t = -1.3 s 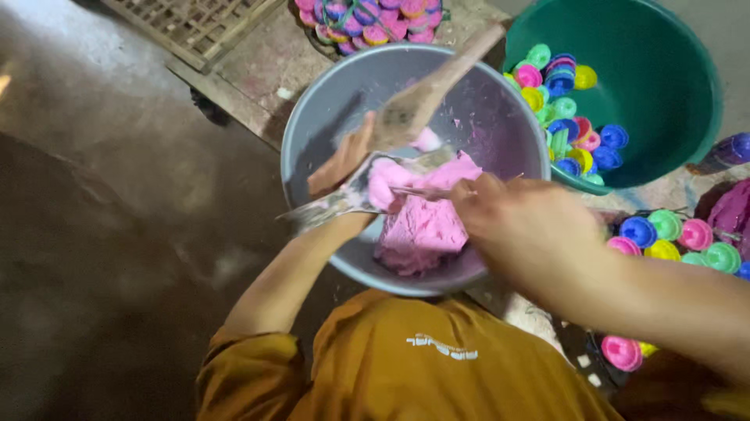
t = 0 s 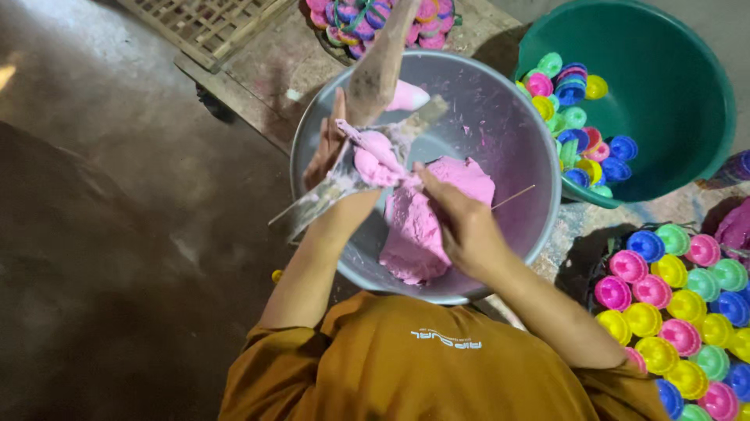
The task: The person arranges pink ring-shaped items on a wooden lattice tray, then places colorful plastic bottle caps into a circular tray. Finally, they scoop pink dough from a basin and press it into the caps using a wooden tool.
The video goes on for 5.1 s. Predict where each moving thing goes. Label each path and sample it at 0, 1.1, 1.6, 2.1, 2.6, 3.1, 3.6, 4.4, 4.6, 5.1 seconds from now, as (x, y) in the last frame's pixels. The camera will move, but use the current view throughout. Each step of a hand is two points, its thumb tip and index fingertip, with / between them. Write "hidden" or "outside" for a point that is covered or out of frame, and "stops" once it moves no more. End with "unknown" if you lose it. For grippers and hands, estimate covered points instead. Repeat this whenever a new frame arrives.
wooden dough press with brass cylinder: (369, 161) (318, 144) (587, 337) outside outside (701, 407) (662, 380) (661, 363) (658, 375) (671, 367)
wooden press plunger: (374, 80) (355, 66) outside outside outside outside (712, 397) (709, 382) (702, 388) (719, 384)
flat brown dough spatula: (420, 187) hidden (444, 245) stops
left hand: (385, 153)/(336, 99) (351, 163)/(361, 147) (593, 415)/(639, 386) outside outside (674, 315)/(693, 297) (627, 279)/(643, 287) (640, 267)/(656, 278) (634, 269)/(650, 280) (650, 265)/(664, 278)
right hand: (434, 207)/(418, 168) (476, 234)/(465, 182) outside outside outside outside outside outside outside outside

